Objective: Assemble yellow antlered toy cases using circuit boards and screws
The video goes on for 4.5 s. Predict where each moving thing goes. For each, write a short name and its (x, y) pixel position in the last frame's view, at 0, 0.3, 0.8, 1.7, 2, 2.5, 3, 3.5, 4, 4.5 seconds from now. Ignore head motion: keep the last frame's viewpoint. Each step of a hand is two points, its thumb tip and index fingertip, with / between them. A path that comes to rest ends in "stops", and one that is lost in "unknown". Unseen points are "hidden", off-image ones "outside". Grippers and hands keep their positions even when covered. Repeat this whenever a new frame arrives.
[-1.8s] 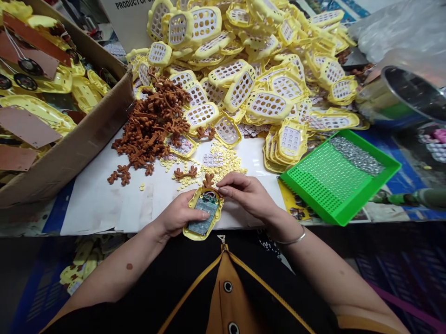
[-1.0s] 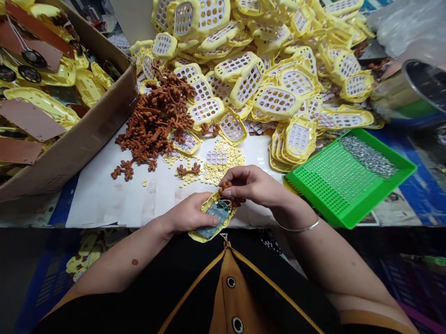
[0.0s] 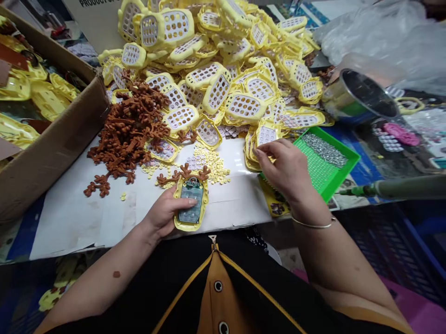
yellow case shell with circuit board: (191, 204) (195, 198) (195, 193) (199, 203) (199, 198) (191, 207) (172, 192) (176, 192) (181, 185) (185, 194)
yellow keypad cover: (268, 136) (269, 138) (278, 141) (218, 180) (213, 177) (224, 196) (213, 184) (186, 186) (187, 186) (193, 201)
brown plastic antler: (185, 172) (189, 166) (186, 159) (193, 170) (197, 171) (184, 166) (154, 157) (169, 159) (183, 152) (165, 178)
brown plastic antler: (203, 173) (207, 167) (205, 159) (211, 173) (210, 173) (209, 172) (173, 155) (177, 154) (185, 163) (183, 177)
left hand: (201, 203)/(199, 191) (206, 195)/(202, 186) (205, 189)/(203, 180) (212, 200)/(208, 183) (214, 204)/(209, 180) (196, 210)/(205, 197) (158, 177)/(178, 164) (171, 169)/(174, 156) (176, 175)/(179, 156) (189, 195)/(183, 180)
right hand: (250, 153)/(250, 155) (258, 153)/(262, 153) (267, 165)/(269, 161) (206, 201)/(205, 181) (204, 199)/(204, 181) (233, 184)/(206, 189) (221, 192)/(205, 184) (185, 203)/(189, 177) (183, 212)/(186, 181) (190, 210)/(188, 199)

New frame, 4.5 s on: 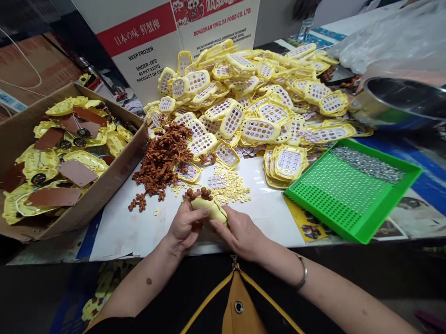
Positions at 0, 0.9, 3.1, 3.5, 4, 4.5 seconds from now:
yellow case shell with circuit board: (208, 210) (206, 205) (272, 231) (271, 202) (282, 205) (279, 206)
yellow keypad cover: (214, 215) (204, 217) hidden hidden hidden hidden
brown plastic antler: (191, 195) hidden (265, 199) (257, 172) (264, 179) (261, 180)
brown plastic antler: (206, 194) hidden (286, 205) (277, 172) (283, 178) (280, 178)
left hand: (211, 210)/(206, 197) (198, 199)/(201, 196) (272, 225)/(274, 215) (278, 199)/(278, 188) (286, 196)/(284, 193) (286, 200)/(282, 193)
right hand: (212, 224)/(211, 215) (213, 228)/(224, 221) outside outside (389, 156)/(381, 153) (387, 160)/(388, 152)

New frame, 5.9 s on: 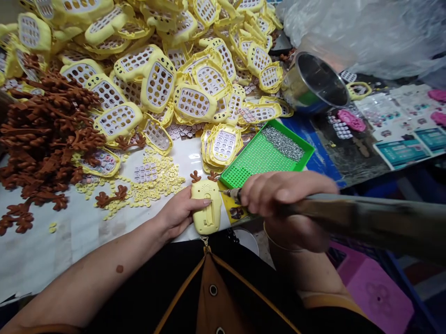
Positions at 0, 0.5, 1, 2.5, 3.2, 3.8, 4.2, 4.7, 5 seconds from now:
yellow case shell with circuit board: (206, 206) (207, 205) (207, 205) (204, 218) (200, 197) (200, 192) (199, 194) stops
brown plastic antler: (195, 176) (195, 176) (196, 175) (203, 184) (188, 167) (184, 165) (184, 166) (187, 167) (188, 167)
brown plastic antler: (213, 176) (213, 175) (214, 175) hidden (207, 166) (203, 162) (202, 163) (205, 165) (205, 165)
electric screwdriver: (345, 216) (355, 155) (357, 154) (341, 240) (363, 146) (364, 195) (343, 274) (332, 284) (354, 212)
left hand: (217, 202)/(216, 187) (216, 200)/(213, 187) (215, 200)/(214, 187) (216, 211)/(215, 202) (203, 187)/(201, 176) (202, 184)/(198, 172) (204, 184)/(199, 173) (206, 186)/(201, 174) (207, 187)/(201, 175)
right hand: (289, 224)/(283, 208) (283, 157)/(284, 152) (274, 155)/(275, 149) (247, 244)/(246, 224) (280, 151)/(278, 146) (313, 191)/(307, 180) (278, 271)/(269, 247) (240, 265)/(249, 259) (309, 209)/(300, 197)

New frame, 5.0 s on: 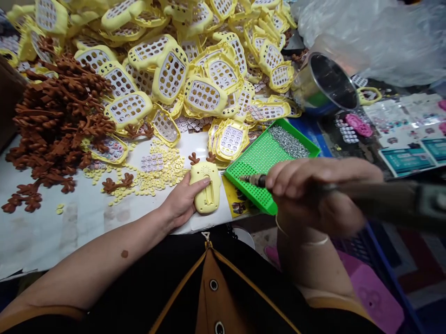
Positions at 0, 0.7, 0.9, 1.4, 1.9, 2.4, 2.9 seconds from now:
yellow case shell with circuit board: (205, 187) (205, 186) (205, 188) (206, 188) (206, 188) (204, 190) (187, 279)
brown plastic antler: (194, 159) (194, 159) (193, 160) (193, 161) (192, 161) (190, 162) (150, 233)
brown plastic antler: (211, 159) (211, 158) (211, 158) (209, 159) (209, 160) (207, 162) (190, 237)
electric screwdriver: (362, 197) (352, 140) (352, 153) (327, 291) (300, 290) (352, 320) hidden
left hand: (212, 179)/(206, 168) (211, 178)/(206, 167) (211, 178)/(207, 169) (211, 179)/(207, 169) (210, 180)/(205, 171) (210, 184)/(205, 174) (172, 315)/(188, 244)
right hand: (317, 196)/(310, 185) (278, 144)/(277, 142) (299, 148)/(296, 146) (267, 284)/(256, 258) (210, 265)/(223, 261) (292, 312)/(279, 265) unknown

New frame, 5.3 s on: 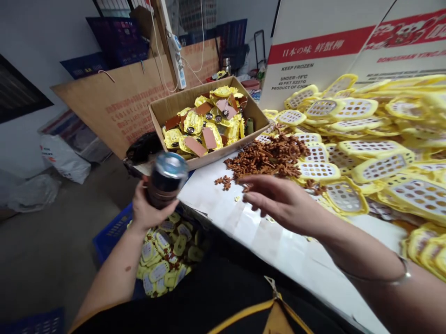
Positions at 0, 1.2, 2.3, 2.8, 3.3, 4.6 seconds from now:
blue thermos bottle: (162, 188) (222, 234) (228, 227) (234, 207) (231, 196) (245, 195)
thermos cup lid: (170, 170) (254, 220) (262, 223) (254, 218) (256, 219) (258, 218)
left hand: (167, 196)/(143, 179) (215, 246)/(208, 211) (216, 231)/(218, 203) (211, 209)/(226, 189) (209, 201)/(229, 190) (217, 197)/(238, 191)
right hand: (249, 206)/(239, 199) (249, 231)/(256, 211) (269, 238)/(295, 205) (244, 230)/(258, 203) (248, 229)/(258, 208) (249, 228)/(260, 208)

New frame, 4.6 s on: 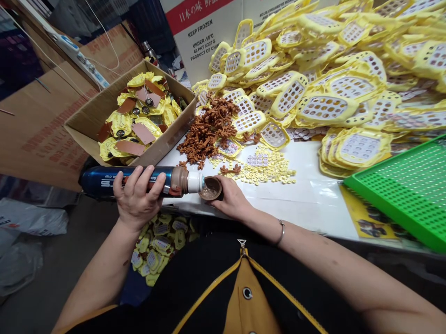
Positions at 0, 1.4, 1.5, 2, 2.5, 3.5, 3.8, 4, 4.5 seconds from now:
blue thermos bottle: (141, 182) (136, 176) (137, 176) (137, 173) (127, 171) (139, 176) (143, 178) (144, 179) (151, 183)
left hand: (162, 189)/(167, 177) (158, 189)/(169, 181) (159, 188)/(169, 180) (158, 185)/(173, 178) (154, 184)/(164, 176) (161, 186)/(171, 176) (163, 187)/(172, 177) (165, 188)/(172, 177) (168, 191)/(173, 177)

